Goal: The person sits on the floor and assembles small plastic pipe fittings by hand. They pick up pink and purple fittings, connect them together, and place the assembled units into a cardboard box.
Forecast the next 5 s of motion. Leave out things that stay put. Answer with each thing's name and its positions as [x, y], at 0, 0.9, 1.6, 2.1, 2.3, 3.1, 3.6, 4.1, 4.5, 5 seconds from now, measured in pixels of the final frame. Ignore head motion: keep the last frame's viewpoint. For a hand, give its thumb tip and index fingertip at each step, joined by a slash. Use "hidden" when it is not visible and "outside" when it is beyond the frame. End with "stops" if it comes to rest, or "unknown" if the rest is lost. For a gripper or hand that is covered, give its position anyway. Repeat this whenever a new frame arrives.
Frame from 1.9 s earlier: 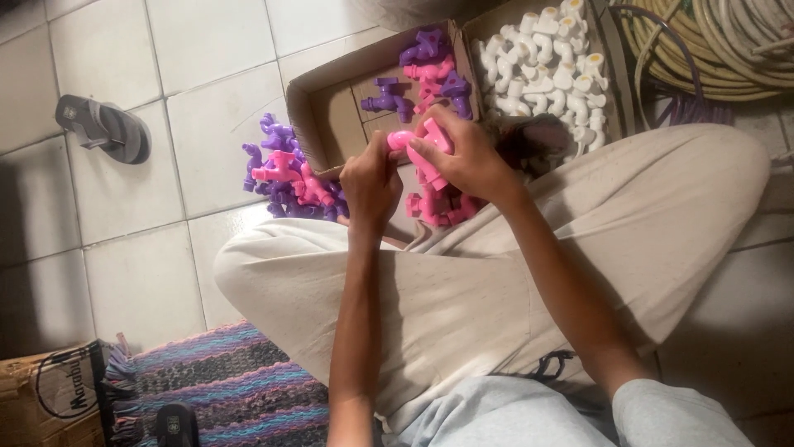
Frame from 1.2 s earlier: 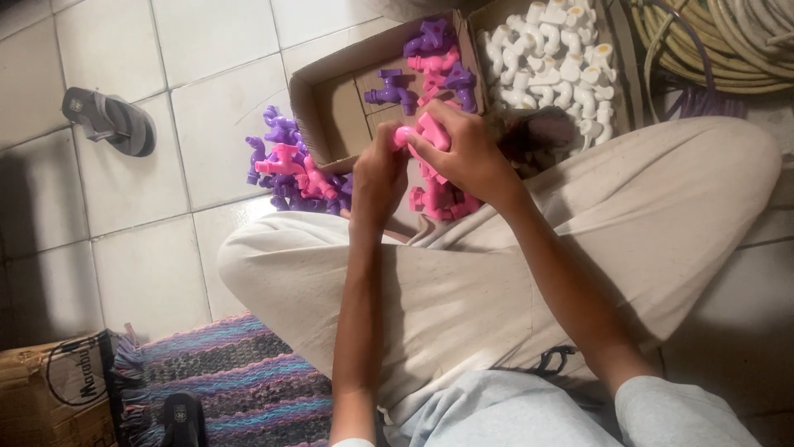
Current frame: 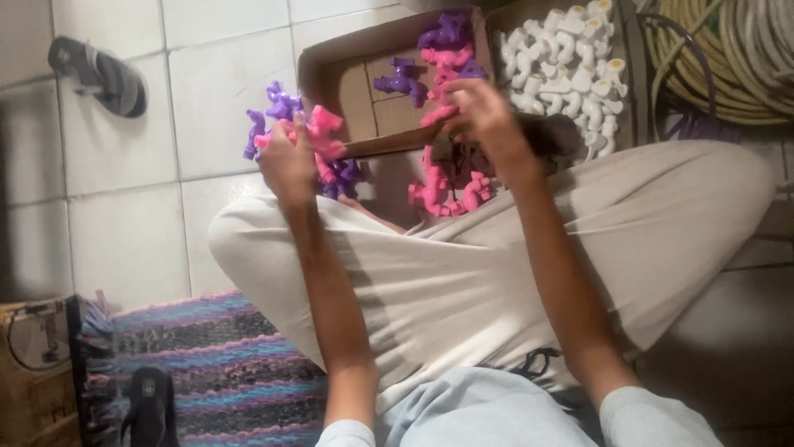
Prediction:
pink plastic faucet: [320, 132] hidden [309, 150] stops
purple plastic faucet: [471, 71] hidden [409, 106] [459, 137] [460, 153] [453, 161] [465, 169] [482, 148] [483, 145] [456, 146]
brown wiping cloth: [550, 134] [550, 134] [543, 138] [504, 124] [486, 105] [471, 119] [477, 121] [496, 121] [504, 110] [489, 120]
left hand: [300, 114]/[304, 135] [310, 124]/[294, 100] [418, 108]/[406, 96] [466, 134]/[462, 131] [447, 122]/[458, 148] [441, 132]/[443, 156] [451, 122]/[459, 148] [490, 162]/[493, 132] [494, 158]/[487, 122] [429, 124]/[450, 118]
right hand: [457, 95]/[439, 93] [463, 82]/[455, 80] [444, 137]/[447, 122] [535, 86]/[543, 68] [516, 117]/[515, 100] [450, 123]/[461, 115] [455, 118]/[465, 137] [476, 103]/[475, 121] [480, 112]/[483, 119] [470, 121]/[471, 128]

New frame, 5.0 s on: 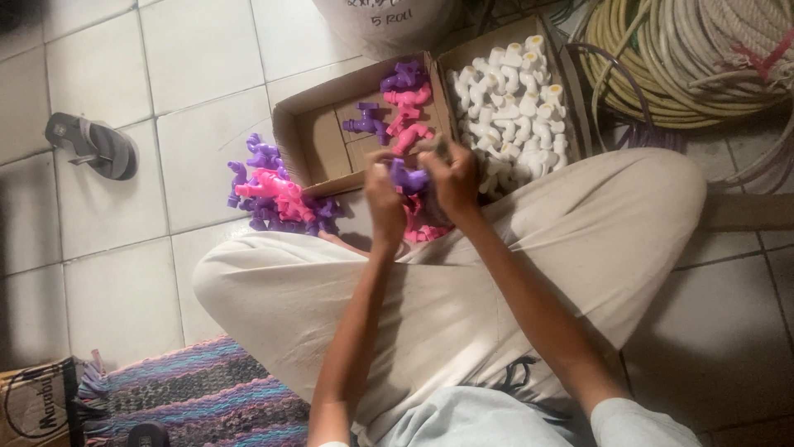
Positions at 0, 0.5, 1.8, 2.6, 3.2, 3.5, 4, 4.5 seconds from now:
purple plastic faucet: [409, 178] [401, 179] [387, 166] [402, 165] [384, 167] [382, 169] [388, 167] [381, 169]
brown wiping cloth: [437, 151] [437, 180] [428, 169] [426, 141] [409, 152] [402, 155] [408, 147] [406, 154]
left hand: [382, 161]/[402, 154] [370, 159]/[397, 164] [352, 157]/[384, 160] [368, 156]/[396, 160] [349, 160]/[376, 167] [348, 159]/[383, 166] [359, 158]/[383, 161] [357, 158]/[383, 163]
right hand: [416, 155]/[418, 161] [439, 121]/[430, 135] [449, 125]/[420, 131] [427, 133]/[432, 131] [393, 164]/[408, 146] [392, 167]/[405, 145] [394, 149]/[393, 149] [384, 156]/[399, 156]

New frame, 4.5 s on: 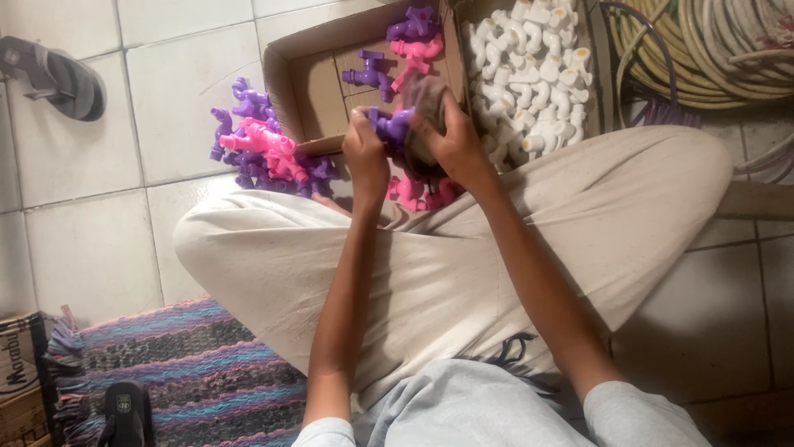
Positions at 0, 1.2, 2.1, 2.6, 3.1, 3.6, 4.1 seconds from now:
purple plastic faucet: [392, 127] [392, 131] [393, 137] [400, 129] [390, 132] [402, 139] [412, 126]
brown wiping cloth: [424, 112] [414, 119] [419, 138] [428, 134] [379, 96] [411, 127] [404, 164]
left hand: [365, 112]/[392, 120] [361, 111]/[385, 124] [368, 117]/[392, 129] [370, 108]/[396, 126] [367, 116]/[391, 126] [382, 121]/[385, 124] [361, 108]/[384, 106]
right hand: [400, 112]/[414, 113] [400, 122]/[416, 127] [407, 123]/[419, 131] [441, 94]/[426, 96] [392, 128]/[389, 141] [394, 129]/[392, 142] [390, 152]/[390, 132]

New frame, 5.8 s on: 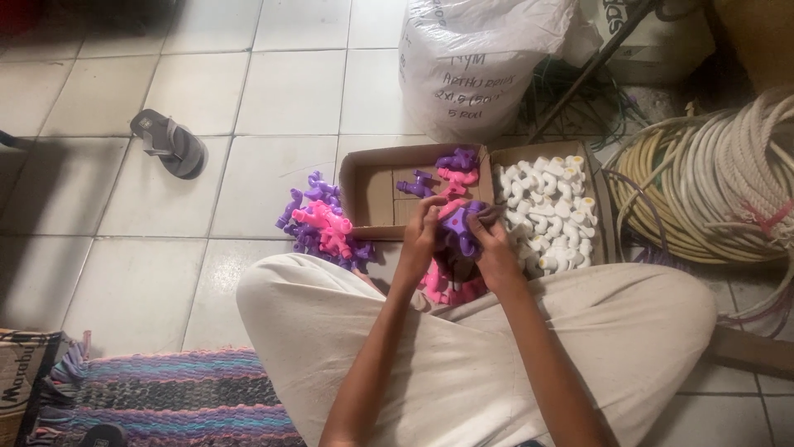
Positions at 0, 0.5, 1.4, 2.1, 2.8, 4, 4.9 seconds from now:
purple plastic faucet: [460, 227] [462, 226] [463, 231] [450, 221] hidden [499, 247] [423, 231]
brown wiping cloth: [465, 257] [461, 261] [458, 263] [465, 247] hidden [509, 226] [456, 233]
left hand: [439, 212]/[453, 202] [462, 227]/[469, 211] [457, 226]/[461, 222] [460, 234]/[454, 193] [496, 260]/[514, 235] [485, 257]/[487, 233] [415, 210]/[415, 212]
right hand: [467, 211]/[468, 217] [462, 202]/[464, 216] [473, 212]/[452, 213] [467, 225]/[463, 231] [508, 219]/[495, 212] [525, 212]/[514, 216] [445, 236]/[440, 263]

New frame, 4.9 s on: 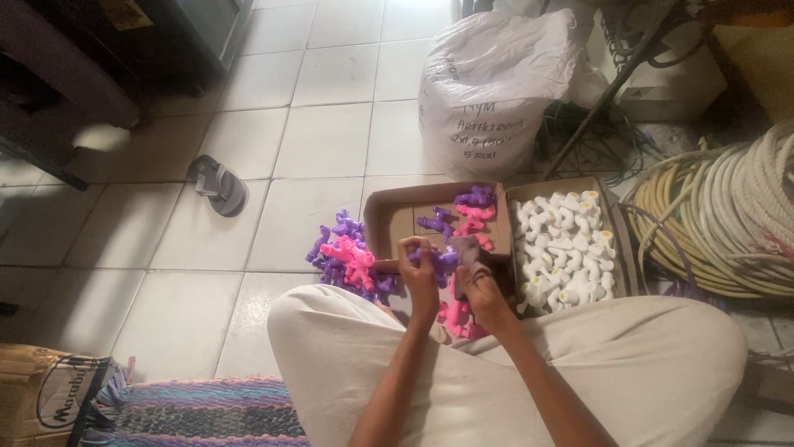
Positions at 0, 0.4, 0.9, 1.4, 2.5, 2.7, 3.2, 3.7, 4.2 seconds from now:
purple plastic faucet: [438, 260] [466, 282] [430, 263] [427, 263] [439, 262] [470, 285] [436, 264] [436, 262] [453, 265]
brown wiping cloth: [469, 262] [486, 248] [458, 265] [456, 270] [458, 282] [475, 267] [458, 279] [459, 276] [476, 274]
left hand: [430, 240]/[430, 242] [464, 257]/[460, 264] [421, 241]/[423, 251] [420, 240]/[419, 250] [431, 240]/[428, 248] [435, 241]/[432, 251] [426, 240]/[426, 248] [428, 238]/[427, 247] [444, 244]/[439, 248]
right hand: [458, 264]/[455, 290] [464, 270]/[458, 288] [454, 269]/[451, 295] [456, 272]/[451, 296] [467, 294]/[455, 269] [493, 262]/[465, 255] [457, 261]/[435, 254] [464, 251]/[452, 235] [493, 247]/[494, 230]

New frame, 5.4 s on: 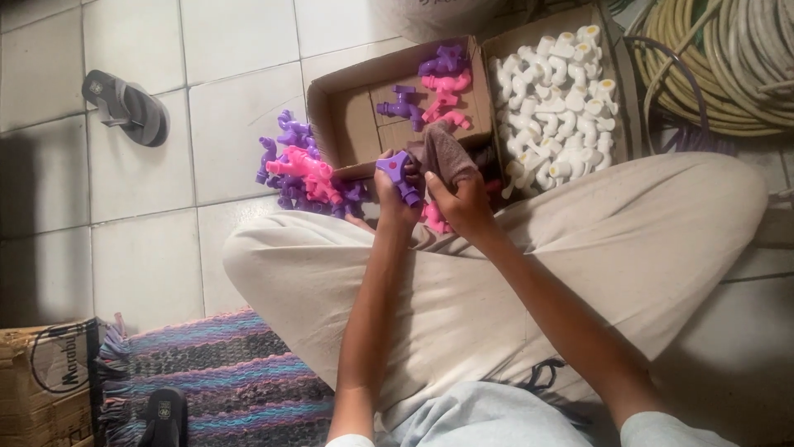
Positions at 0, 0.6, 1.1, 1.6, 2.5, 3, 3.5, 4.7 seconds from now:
purple plastic faucet: [398, 174] [405, 175] [392, 163] [405, 176] [411, 172] [393, 167] [414, 163] [406, 169]
brown wiping cloth: [443, 153] [438, 157] [422, 174] [434, 165] [429, 135] [443, 174] [434, 163] [426, 173]
left hand: [394, 149]/[402, 160] [399, 142]/[409, 151] [380, 148]/[387, 157] [397, 140]/[405, 154] [395, 138]/[400, 142] [372, 140]/[380, 144] [395, 131]/[402, 132] [389, 140]/[400, 136]
right hand: [424, 170]/[427, 150] [407, 182]/[428, 178] [426, 202]/[419, 208] [413, 192]/[411, 179] [424, 184]/[411, 147] [447, 167]/[431, 172] [442, 162]/[430, 144] [427, 162]/[428, 147]

